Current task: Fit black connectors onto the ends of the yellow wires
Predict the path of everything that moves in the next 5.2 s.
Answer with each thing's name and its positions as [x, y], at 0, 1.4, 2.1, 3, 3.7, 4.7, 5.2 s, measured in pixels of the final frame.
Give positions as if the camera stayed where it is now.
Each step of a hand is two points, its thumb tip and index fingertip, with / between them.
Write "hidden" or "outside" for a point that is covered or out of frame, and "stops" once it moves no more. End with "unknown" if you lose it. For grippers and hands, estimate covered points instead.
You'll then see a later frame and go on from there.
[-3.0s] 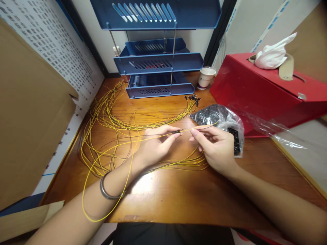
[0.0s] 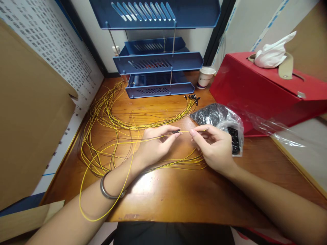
yellow and black wire pair: [127, 142] [128, 141] [129, 144] [131, 149] [130, 152] stops
right hand: [190, 131]/[191, 134] [189, 134]/[187, 136] [185, 137]/[184, 136] [186, 137]/[184, 140] [187, 136]/[184, 136] outside unknown

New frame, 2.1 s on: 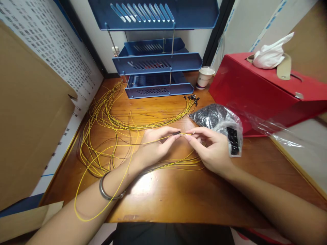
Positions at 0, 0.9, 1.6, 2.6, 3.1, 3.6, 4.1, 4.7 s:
small black connector: [177, 133] [179, 136] [176, 133] [176, 133] [176, 132] [177, 133] [190, 141] [187, 138]
yellow and black wire pair: [128, 145] [130, 150] [130, 153] [131, 153] [130, 153] [130, 152] [133, 155] [133, 156]
left hand: [178, 136]/[182, 134] [179, 139]/[183, 136] [176, 136]/[180, 135] [179, 135]/[181, 134] [180, 135]/[181, 134] [178, 134]/[183, 133] [185, 143]/[194, 137] [182, 137]/[181, 155]
right hand: [184, 137]/[183, 136] [185, 138]/[183, 140] [186, 136]/[184, 136] outside unknown

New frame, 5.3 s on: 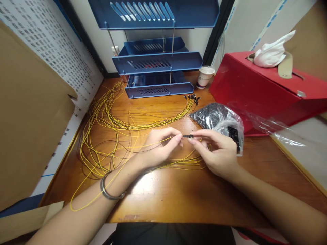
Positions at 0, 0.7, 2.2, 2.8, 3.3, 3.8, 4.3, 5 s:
yellow and black wire pair: [133, 153] [133, 157] [133, 154] [133, 155] [133, 157] [133, 158] [133, 158] [133, 144]
left hand: [182, 136]/[182, 144] [180, 137]/[183, 142] [181, 139]/[183, 143] [180, 137]/[182, 142] [183, 141]/[187, 139] [183, 141]/[188, 138] [183, 141]/[190, 139] [171, 116]/[175, 127]
right hand: [191, 140]/[190, 136] [191, 141]/[186, 136] [189, 143]/[187, 138] [190, 142]/[187, 138] [192, 142]/[188, 138] [191, 142]/[188, 138] [191, 142]/[187, 137] [193, 146]/[191, 144]

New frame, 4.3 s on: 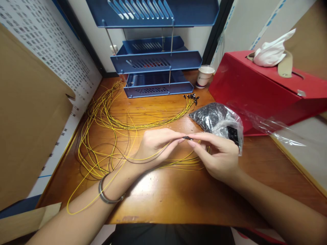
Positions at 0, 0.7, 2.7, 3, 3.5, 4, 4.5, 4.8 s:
small black connector: [186, 138] [189, 142] [206, 204] [208, 166] [211, 122] [212, 126] [208, 120] [209, 119]
yellow and black wire pair: [131, 159] [132, 145] [136, 176] [131, 161] [137, 145] [141, 145] [137, 149] [142, 141]
left hand: [182, 141]/[189, 139] [170, 116]/[174, 127] [116, 88]/[104, 94] [120, 91]/[113, 94] [193, 132]/[191, 135] [189, 133]/[191, 135] [190, 134]/[192, 137] [189, 134]/[187, 141]
right hand: [190, 142]/[186, 138] [192, 146]/[190, 144] [207, 233]/[212, 223] [184, 156]/[188, 155] [200, 123]/[204, 119] [196, 126]/[196, 124] [192, 131]/[190, 131] [192, 134]/[189, 131]

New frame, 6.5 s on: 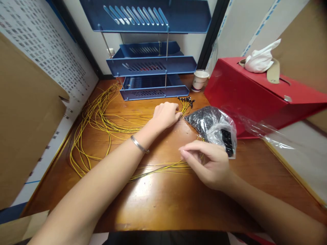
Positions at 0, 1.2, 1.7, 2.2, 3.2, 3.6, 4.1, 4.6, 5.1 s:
yellow and black wire pair: hidden [181, 161] [168, 158] [175, 134] [180, 138] stops
left hand: [181, 113]/[178, 113] [197, 137]/[196, 138] [191, 111]/[186, 110] [174, 128]/[170, 128] [177, 140]/[177, 139] [177, 139]/[177, 138] [176, 140]/[177, 141] [179, 144]/[178, 140] [176, 140]/[177, 141]
right hand: [183, 153]/[181, 156] [172, 196]/[176, 196] [178, 158]/[172, 144] [187, 142]/[185, 142] [186, 143]/[182, 144] [186, 143]/[183, 143] [186, 143]/[183, 139] [186, 142]/[183, 143] [185, 144]/[183, 143]

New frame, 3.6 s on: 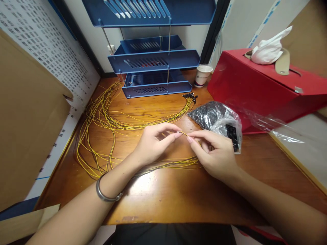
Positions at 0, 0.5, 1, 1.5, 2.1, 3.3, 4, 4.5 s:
yellow and black wire pair: [184, 133] [184, 135] [184, 134] [184, 135] [182, 134] [176, 137] [188, 138] [189, 140]
left hand: [181, 135]/[181, 134] [180, 135]/[181, 136] [183, 139]/[182, 136] [180, 135]/[181, 136] [178, 133]/[179, 133] [172, 119]/[168, 125] [188, 145]/[185, 152] [189, 155]/[185, 164]
right hand: [190, 138]/[187, 139] [190, 138]/[187, 134] [190, 137]/[187, 139] [189, 139]/[187, 139] [189, 138]/[186, 140] [181, 148]/[181, 153] [186, 141]/[188, 145] [195, 126]/[195, 131]

